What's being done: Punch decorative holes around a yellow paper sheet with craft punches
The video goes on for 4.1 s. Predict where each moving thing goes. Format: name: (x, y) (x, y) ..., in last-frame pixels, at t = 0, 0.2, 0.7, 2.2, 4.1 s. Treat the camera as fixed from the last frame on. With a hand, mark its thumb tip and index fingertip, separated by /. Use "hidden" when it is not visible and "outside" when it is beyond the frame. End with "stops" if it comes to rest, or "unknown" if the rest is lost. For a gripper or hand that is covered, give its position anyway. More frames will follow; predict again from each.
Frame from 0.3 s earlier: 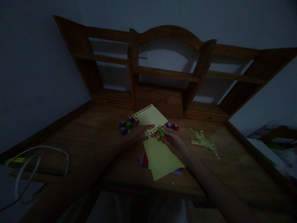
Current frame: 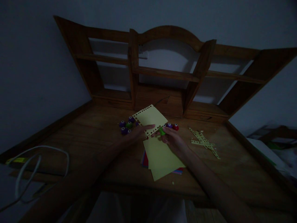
yellow paper sheet with punched edges: (150, 119) (148, 116) (144, 109) (158, 117) (145, 135)
green craft punch: (161, 132) (162, 132) (161, 131) (166, 125) hidden
right hand: (164, 129)/(161, 131) (164, 129)/(161, 130) (163, 131)/(161, 130) (168, 126)/(166, 124) (161, 132)/(159, 132)

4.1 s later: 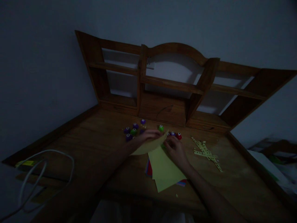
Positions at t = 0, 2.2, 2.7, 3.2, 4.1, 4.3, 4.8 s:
yellow paper sheet with punched edges: (151, 144) hidden (161, 136) (153, 120) (157, 121) stops
green craft punch: (134, 132) (169, 120) (178, 128) (179, 129) (167, 133) stops
right hand: (165, 142)/(163, 141) (170, 122)/(170, 119) (177, 130)/(179, 128) (176, 130)/(176, 130) (167, 134)/(167, 132) (165, 136)/(167, 132) (165, 136)/(166, 133)

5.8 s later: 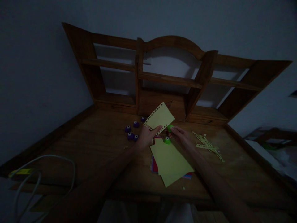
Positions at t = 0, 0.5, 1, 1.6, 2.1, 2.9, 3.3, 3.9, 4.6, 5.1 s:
left hand: (161, 127)/(160, 123) (162, 127)/(160, 122) (163, 129)/(163, 127) (164, 130)/(163, 125) (163, 130)/(162, 124) (163, 131)/(163, 127) (164, 132)/(163, 126) (165, 133)/(164, 128) (163, 130)/(163, 136) (163, 131)/(162, 137)
right hand: (172, 129)/(170, 129) (172, 130)/(170, 129) (171, 130)/(170, 131) (172, 130)/(172, 133) (172, 130)/(171, 132) (171, 130)/(171, 133) (171, 131)/(172, 135) (171, 130)/(174, 135) (171, 130)/(170, 131) (171, 129)/(170, 132)

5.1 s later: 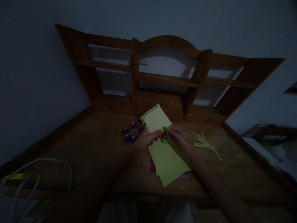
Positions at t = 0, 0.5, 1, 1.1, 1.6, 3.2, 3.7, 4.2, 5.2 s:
yellow paper sheet with punched edges: (156, 120) (151, 115) (149, 114) (149, 114) (150, 115) (152, 119) (153, 120) (142, 110) (137, 109)
green craft punch: (166, 131) (180, 123) (171, 133) (171, 134) stops
purple craft punch: (134, 138) (134, 138) (134, 138) (134, 138) (134, 138) (134, 138) (134, 138) (137, 138) (144, 138)
left hand: (161, 131)/(159, 137) (154, 124)/(152, 128) (154, 124)/(153, 129) (154, 124)/(153, 129) (155, 125)/(154, 128) (152, 121)/(154, 123) (154, 122)/(157, 124) (143, 116)/(145, 119) (138, 115)/(143, 120)
right hand: (168, 129)/(167, 132) (178, 124)/(178, 121) (169, 132)/(169, 131) (170, 133)/(170, 132) (177, 130)/(176, 125) (175, 132)/(172, 127) (175, 133)/(172, 126) (170, 131)/(166, 128) (144, 143)/(140, 135)

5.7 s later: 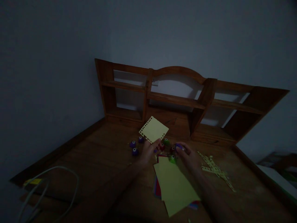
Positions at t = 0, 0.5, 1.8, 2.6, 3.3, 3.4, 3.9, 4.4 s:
yellow paper sheet with punched edges: (154, 130) (160, 133) (162, 133) (164, 136) (164, 137) stops
left hand: (160, 139)/(160, 143) (164, 143)/(163, 142) (165, 144)/(164, 142) (167, 147)/(165, 142) (167, 148)/(166, 141) stops
right hand: (177, 148)/(176, 144) (178, 149)/(177, 142) (178, 148)/(175, 146) (177, 149)/(176, 149) (177, 149)/(177, 149) (177, 149)/(176, 149) (177, 150)/(175, 152) (177, 149)/(177, 153)

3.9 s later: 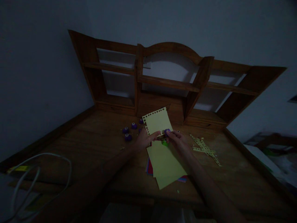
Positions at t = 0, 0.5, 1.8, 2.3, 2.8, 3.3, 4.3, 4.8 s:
left hand: (159, 132)/(159, 126) (160, 132)/(159, 126) (160, 133)/(159, 127) (160, 133)/(159, 128) (161, 134)/(160, 129) (162, 134)/(162, 130) (159, 131)/(158, 139) (158, 131)/(156, 140)

